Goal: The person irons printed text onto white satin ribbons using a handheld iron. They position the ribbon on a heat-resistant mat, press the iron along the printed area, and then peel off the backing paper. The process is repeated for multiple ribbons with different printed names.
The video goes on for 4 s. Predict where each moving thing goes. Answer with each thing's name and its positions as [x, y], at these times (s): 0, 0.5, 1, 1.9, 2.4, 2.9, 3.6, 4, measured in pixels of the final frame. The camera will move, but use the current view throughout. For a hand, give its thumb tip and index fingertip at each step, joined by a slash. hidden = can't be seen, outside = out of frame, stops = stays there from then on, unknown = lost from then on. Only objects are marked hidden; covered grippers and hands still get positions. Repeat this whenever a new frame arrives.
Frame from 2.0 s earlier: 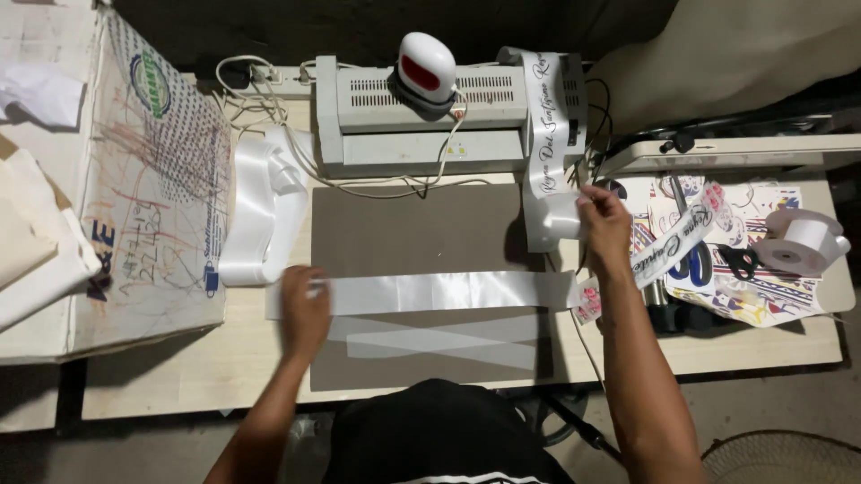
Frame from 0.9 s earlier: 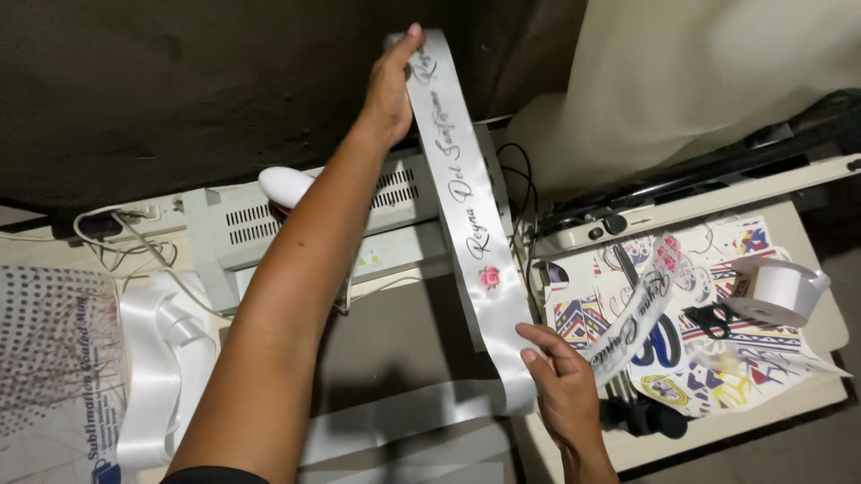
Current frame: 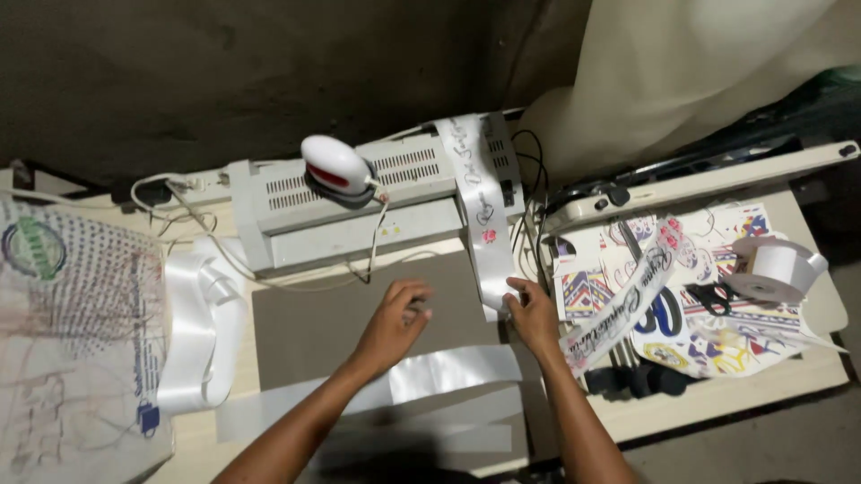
white satin ribbon printed "Reyna Del Santisimo": [479, 192] [480, 176] [480, 169] stops
plain white satin ribbon strip: [404, 380] [404, 380] [404, 380] [404, 380] [382, 371] [383, 370] [350, 406] [350, 406]
left hand: [428, 314]/[430, 292] [398, 359]/[397, 341] [397, 358]/[395, 339] [342, 413]/[330, 381] [337, 412]/[329, 382] [335, 412]/[328, 382] [329, 414]/[310, 382] [311, 420]/[291, 385]
right hand: [507, 296]/[511, 281] [522, 298]/[519, 291] [524, 303]/[527, 288] [475, 366]/[475, 349] [523, 327]/[526, 307] [533, 313]/[538, 298] [470, 358]/[481, 326] [447, 369]/[463, 331]

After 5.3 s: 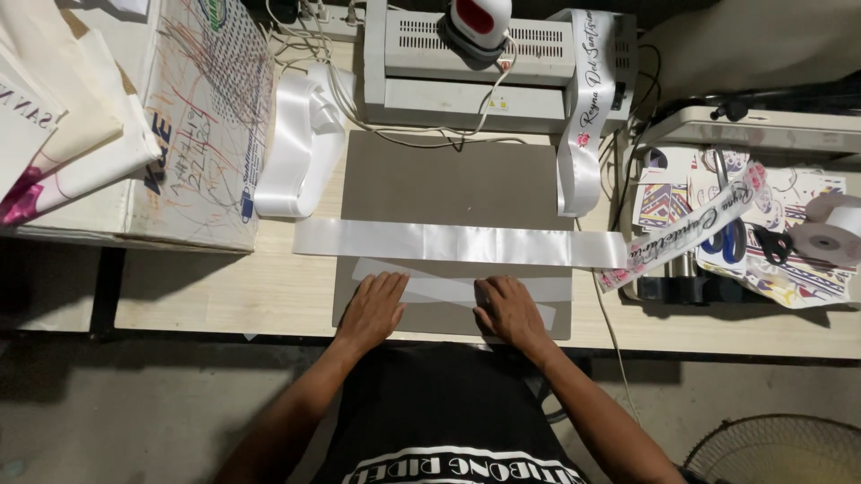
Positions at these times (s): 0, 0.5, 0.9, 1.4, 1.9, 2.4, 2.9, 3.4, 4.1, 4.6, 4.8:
plain white satin ribbon strip: [460, 243] [460, 243] [460, 243] [490, 256] [462, 251] stops
"Reyna Candelaria" transfer film strip: [690, 231] [690, 231] [690, 231] [690, 231] [705, 247] [724, 236] [816, 226] [543, 270] [467, 269] [465, 257] [463, 252]
left hand: [404, 306]/[405, 272] [411, 310]/[411, 277] [411, 291]/[410, 269] [459, 291]/[463, 271] [498, 292]/[503, 273] [502, 289]/[505, 272] [475, 283]/[476, 265] [512, 259]/[535, 252] [381, 243]/[385, 242] [376, 250]/[377, 246] [376, 249]/[374, 247]
right hand: [478, 308]/[481, 279] [474, 308]/[477, 280] [485, 306]/[487, 287] [646, 264]/[650, 261] [697, 243]/[744, 229] [715, 240]/[737, 227] [805, 228]/[840, 216] [564, 292]/[556, 251] [547, 294]/[546, 289] [548, 263]/[549, 265] [545, 260]/[548, 266]

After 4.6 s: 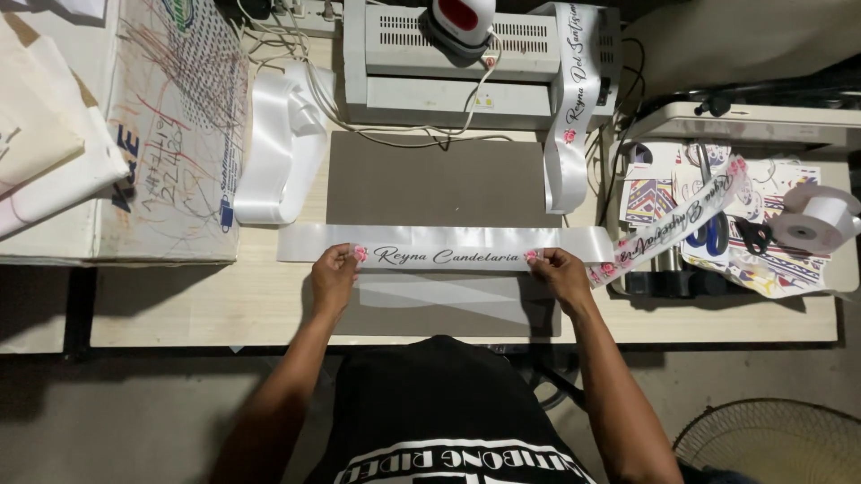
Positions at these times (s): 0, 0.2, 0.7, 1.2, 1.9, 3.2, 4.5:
left hand: [356, 254]/[358, 249] [356, 253]/[354, 250] [361, 253]/[353, 250] [360, 256]/[352, 245] [383, 290]/[376, 264] [394, 294]/[385, 263] [393, 294]/[384, 264]
right hand: [531, 259]/[532, 261] [527, 256]/[530, 262] [525, 255]/[535, 258] [523, 254]/[535, 257] [507, 285]/[518, 260] stops

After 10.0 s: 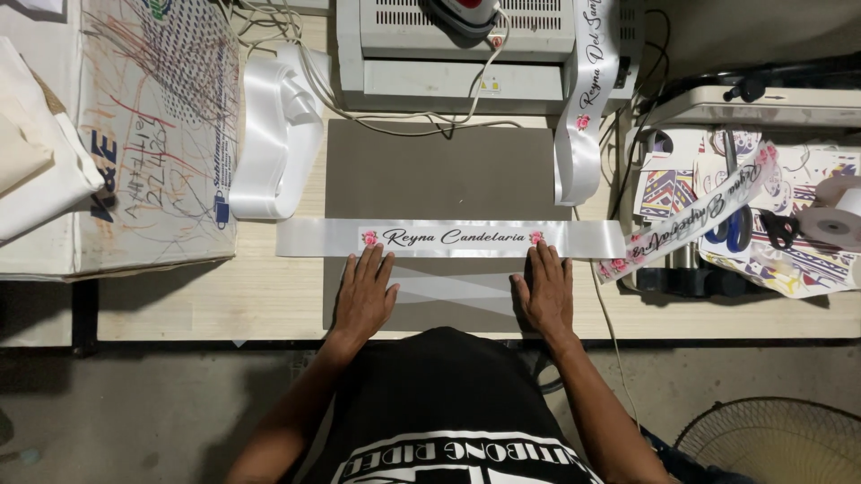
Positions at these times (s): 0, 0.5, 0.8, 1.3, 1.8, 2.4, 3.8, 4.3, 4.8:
white and red mini iron: [461, 9] [461, 9] [461, 9] [461, 9] [461, 9] outside [527, 196] [476, 217] [453, 218]
left hand: [398, 286]/[389, 254] [398, 286]/[389, 254] [398, 286]/[389, 255] [398, 285]/[389, 255] [397, 283]/[385, 253] [395, 278]/[380, 248] [408, 271]/[400, 242] [467, 237]/[471, 193] [443, 234]/[457, 200]
right hand: [516, 276]/[534, 247] [516, 276]/[534, 248] [516, 276]/[534, 247] [517, 274]/[535, 246] [504, 145]/[520, 101] outside [557, 185]/[559, 164] [512, 222]/[511, 200] [455, 235]/[463, 182]

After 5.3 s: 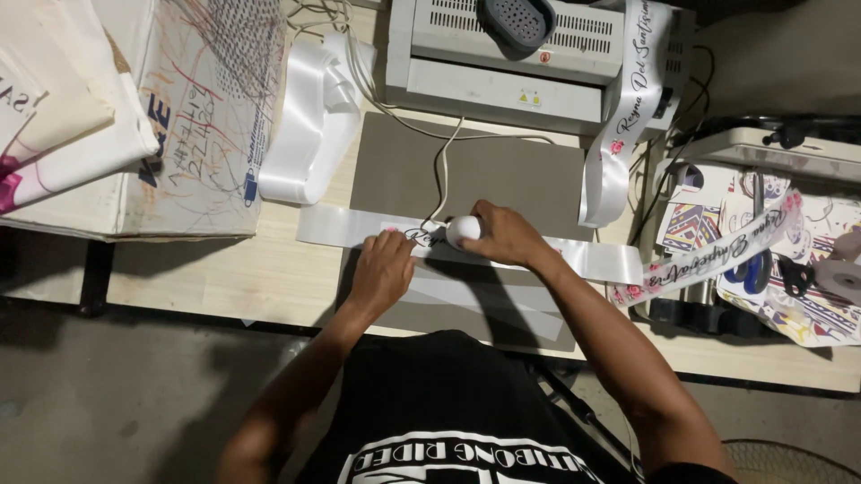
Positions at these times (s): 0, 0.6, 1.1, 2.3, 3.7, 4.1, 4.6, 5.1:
white and red mini iron: [474, 233] [463, 235] [462, 233] [437, 232] [411, 229] [412, 230] [424, 229] [453, 231]
left hand: [414, 259]/[413, 242] [413, 271]/[406, 245] [409, 270]/[403, 242] [403, 269]/[395, 246] [394, 267]/[385, 257] [394, 267]/[386, 255] [394, 263]/[387, 243] [396, 262]/[390, 235]
right hand: [462, 243]/[474, 222] [442, 238]/[462, 226] [437, 222]/[461, 225] [417, 217]/[442, 223] [391, 217]/[414, 220] [391, 216]/[412, 218] [403, 217]/[426, 220] [429, 220]/[450, 226]

